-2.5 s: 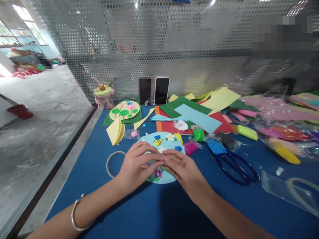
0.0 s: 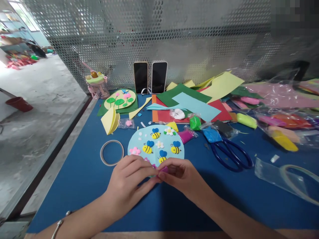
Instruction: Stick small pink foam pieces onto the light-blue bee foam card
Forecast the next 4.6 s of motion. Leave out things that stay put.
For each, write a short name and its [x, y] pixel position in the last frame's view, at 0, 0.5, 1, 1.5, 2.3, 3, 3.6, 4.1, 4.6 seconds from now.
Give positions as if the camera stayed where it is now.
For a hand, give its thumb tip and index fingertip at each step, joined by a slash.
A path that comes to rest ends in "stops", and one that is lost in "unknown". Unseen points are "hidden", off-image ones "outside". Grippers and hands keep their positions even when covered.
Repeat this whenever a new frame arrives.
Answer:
magenta foam clay piece: [164, 169] [160, 177] [162, 182] [163, 187] stops
left hand: [157, 176]/[158, 173] [151, 176]/[155, 173] [142, 166]/[143, 163] [157, 180]/[158, 178] [138, 170]/[140, 170] [140, 166]/[140, 165] [145, 170]/[145, 166] [150, 186]/[156, 182] [146, 180]/[147, 176]
right hand: [157, 174]/[158, 172] [159, 179]/[162, 177] [162, 190]/[155, 194] [157, 181]/[153, 177] [170, 190]/[165, 189] [166, 179]/[163, 180] [166, 179]/[162, 180] [151, 187]/[151, 184] [145, 177]/[148, 175]

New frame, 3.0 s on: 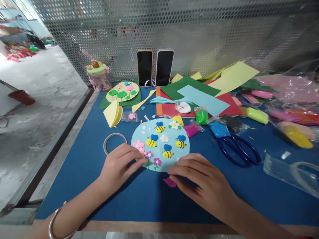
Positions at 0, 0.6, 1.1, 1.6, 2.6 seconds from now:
left hand: [145, 160]/[145, 158] [150, 163]/[150, 159] [156, 180]/[162, 176] [151, 174]/[153, 170] [153, 174]/[155, 171]
right hand: [172, 173]/[170, 174] [172, 173]/[169, 174] [157, 181]/[157, 178] [151, 171]/[153, 168] [150, 175]/[154, 170]

